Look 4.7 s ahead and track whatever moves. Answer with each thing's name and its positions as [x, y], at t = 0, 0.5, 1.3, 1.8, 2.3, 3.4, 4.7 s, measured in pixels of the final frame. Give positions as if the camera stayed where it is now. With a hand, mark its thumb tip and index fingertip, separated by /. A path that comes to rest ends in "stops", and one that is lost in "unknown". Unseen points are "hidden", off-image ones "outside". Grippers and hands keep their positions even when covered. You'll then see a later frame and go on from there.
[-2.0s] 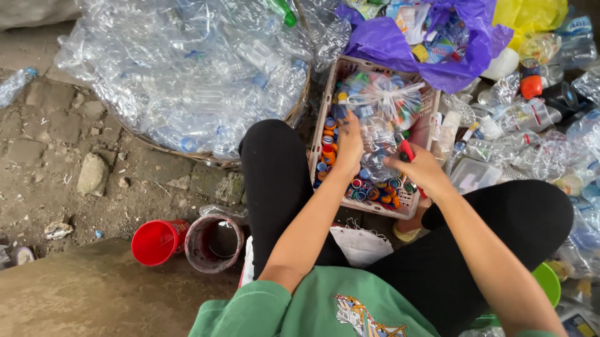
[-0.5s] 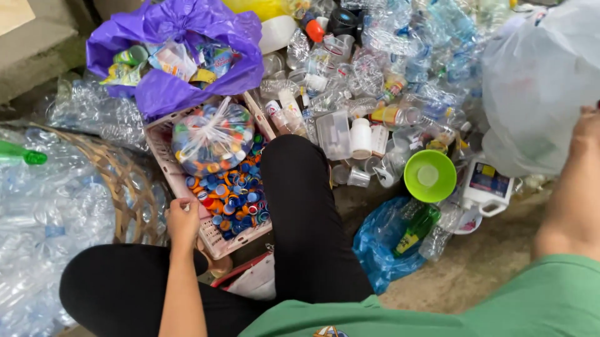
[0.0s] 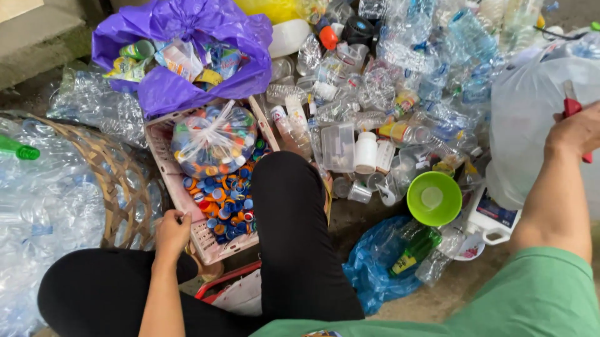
red utility knife: [574, 112] [496, 125] [444, 99] [445, 83] [421, 41] [181, 180] [193, 190]
large translucent white plastic bag: [546, 126] [545, 110] [515, 124] stops
clear plastic bottle with white neck: hidden hidden [448, 81] [432, 93] [381, 57] [151, 168] [112, 164]
blue bottle label: hidden hidden [446, 99] [430, 112] [379, 70] [154, 187] [103, 189]
left hand: [188, 217]/[182, 218] [200, 216]/[193, 216] [191, 227]/[184, 229] [187, 234]/[180, 236] [204, 199]/[200, 198] [122, 145]/[123, 145] [102, 148]/[87, 154]
right hand: [585, 105]/[579, 109] [499, 133]/[498, 121] [434, 103]/[443, 91] [431, 102]/[454, 76] [395, 45]/[407, 39] [185, 195]/[178, 168] [178, 187]/[166, 147]

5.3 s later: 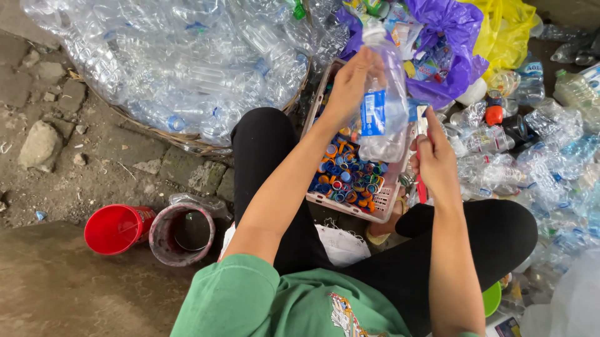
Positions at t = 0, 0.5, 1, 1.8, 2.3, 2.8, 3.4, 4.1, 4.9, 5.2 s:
red utility knife: [422, 154] [464, 103] [445, 98] [462, 62] [405, 146] [389, 152] [391, 153] [396, 156] [403, 154] [400, 154]
clear plastic bottle with white neck: [382, 98] [357, 68] [327, 70] [346, 97] [352, 152] [349, 164] [350, 166] [349, 168] [349, 180] [347, 179]
blue bottle label: [375, 112] [420, 66] [447, 21] [418, 67] stops
left hand: [363, 52]/[384, 63] [348, 56]/[334, 66] [327, 54]/[314, 47] [343, 73]/[331, 63] [360, 106]/[361, 137] [359, 111]/[359, 146] [355, 118]/[359, 149] [357, 120]/[354, 144] [377, 140]/[373, 155] [375, 137]/[371, 152]
right hand: [423, 143]/[428, 110] [459, 97]/[460, 65] [447, 63]/[454, 47] [453, 49]/[457, 53] [391, 147]/[398, 139] [376, 152]/[389, 143] [378, 155]/[391, 147] [385, 156]/[396, 159] [389, 161]/[404, 148] [385, 163]/[398, 148]

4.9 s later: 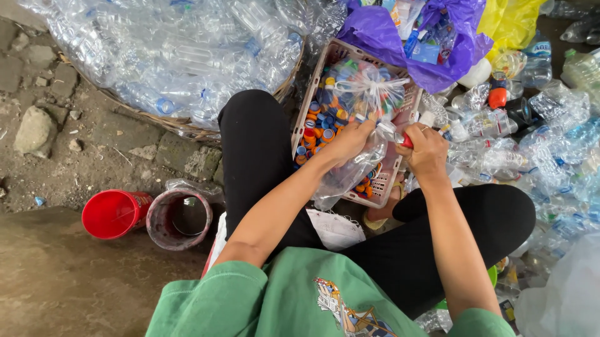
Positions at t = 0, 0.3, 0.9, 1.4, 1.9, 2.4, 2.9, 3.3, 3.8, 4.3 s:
red utility knife: [405, 139] [402, 139] [413, 144] [415, 135] [414, 133] [410, 133] [418, 133] [412, 134] [410, 131] [417, 130]
clear plastic bottle with white neck: [351, 166] [348, 165] [351, 168] [350, 168] [350, 161] [348, 166] [349, 161] [345, 153] [346, 152] [357, 157]
left hand: [379, 125]/[375, 141] [377, 122]/[373, 138] [376, 132]/[364, 148] [376, 133]/[363, 148] [374, 121]/[367, 142] [376, 130]/[363, 146] [370, 122]/[357, 136] [372, 124]/[363, 130] [372, 121]/[363, 129] [381, 113]/[365, 134]
right hand: [390, 147]/[406, 134] [387, 148]/[400, 134] [388, 155]/[387, 141] [390, 144]/[390, 137] [389, 136]/[391, 123] [384, 138]/[385, 128] [396, 126]/[395, 126] [388, 133]/[391, 125] stops

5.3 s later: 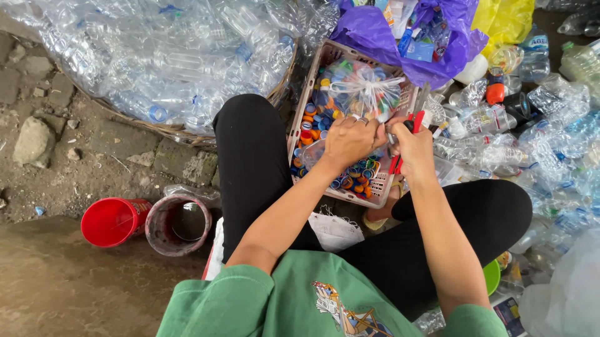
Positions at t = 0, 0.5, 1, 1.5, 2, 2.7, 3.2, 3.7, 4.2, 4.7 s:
red utility knife: [412, 128] [436, 128] [416, 129] [415, 131] [394, 135] [430, 122] [409, 125] [396, 129] [397, 140] hidden
clear plastic bottle with white neck: [342, 148] [336, 139] [356, 153] [356, 159] [355, 159] [380, 150] [350, 126] [336, 130] stops
left hand: [380, 125]/[371, 126] [367, 119]/[357, 127] [363, 108]/[361, 129] [367, 115]/[366, 137] [363, 111]/[359, 133] [394, 118]/[382, 112] [387, 128]/[360, 109] [380, 128]/[357, 108] [370, 127]/[357, 104] [369, 129]/[356, 108]
right hand: [390, 127]/[390, 123] [412, 127]/[412, 128] [392, 124]/[395, 116] [389, 122]/[394, 119] [386, 124]/[388, 113] [407, 117]/[409, 106] [405, 128]/[407, 99] [395, 133]/[389, 108] [386, 129]/[384, 104] [418, 118]/[417, 103]

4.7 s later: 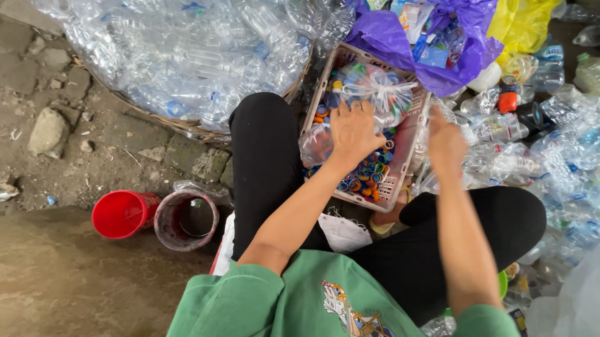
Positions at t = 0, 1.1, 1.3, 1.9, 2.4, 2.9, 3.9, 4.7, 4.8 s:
red utility knife: hidden [393, 116] [400, 63] [580, 178] [468, 232] [476, 205] [433, 132] [388, 145] [388, 146]
clear plastic bottle with white neck: [345, 136] [365, 77] [353, 2] outside outside outside hidden hidden hidden
small clear bottle with blue neck ring: hidden hidden hidden hidden [472, 189] [468, 182] [385, 152] [346, 149] [346, 149]
left hand: [375, 131]/[364, 111] [365, 105]/[342, 97] [365, 107]/[348, 102] [325, 96]/[345, 91] [370, 51]/[374, 66] [328, 122]/[322, 121] [397, 110]/[390, 126] [354, 106]/[351, 125] [353, 106]/[350, 125]
right hand: [426, 122]/[425, 108] [375, 95]/[385, 103] [390, 28]/[394, 46] [578, 162]/[576, 165] [462, 221]/[465, 224] [460, 196]/[477, 207] [416, 148]/[424, 121] [374, 145]/[380, 131] [373, 146]/[380, 133]

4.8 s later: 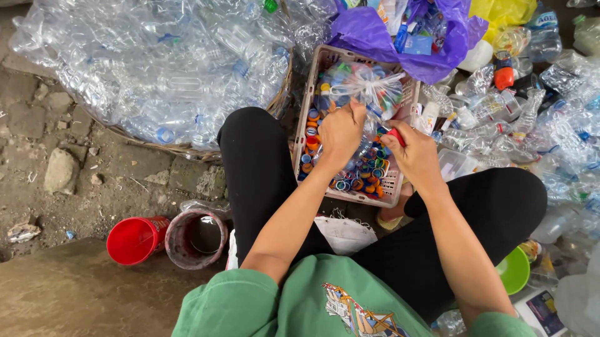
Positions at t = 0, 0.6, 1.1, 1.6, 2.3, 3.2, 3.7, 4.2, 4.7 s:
red utility knife: [395, 136] [393, 134] [390, 132] [386, 130] [393, 132] [398, 132] [396, 131] [411, 129] [399, 139]
small clear bottle with blue neck ring: [354, 145] [344, 140] [339, 134] [336, 135] [351, 139] [352, 142] [350, 144] [354, 152] [364, 128]
left hand: [356, 103]/[356, 121] [356, 102]/[354, 115] [352, 99]/[350, 110] [353, 101]/[351, 110] [357, 99]/[350, 114] [360, 102]/[355, 121] [355, 100]/[352, 121] [370, 112]/[361, 136] [347, 94]/[341, 108]
right hand: [380, 138]/[386, 125] [389, 135]/[388, 139] [379, 131]/[392, 133] [383, 134]/[386, 150] [380, 131]/[395, 131] [385, 132]/[390, 125] [388, 130]/[388, 116] [384, 138]/[388, 115] [372, 141]/[382, 135]

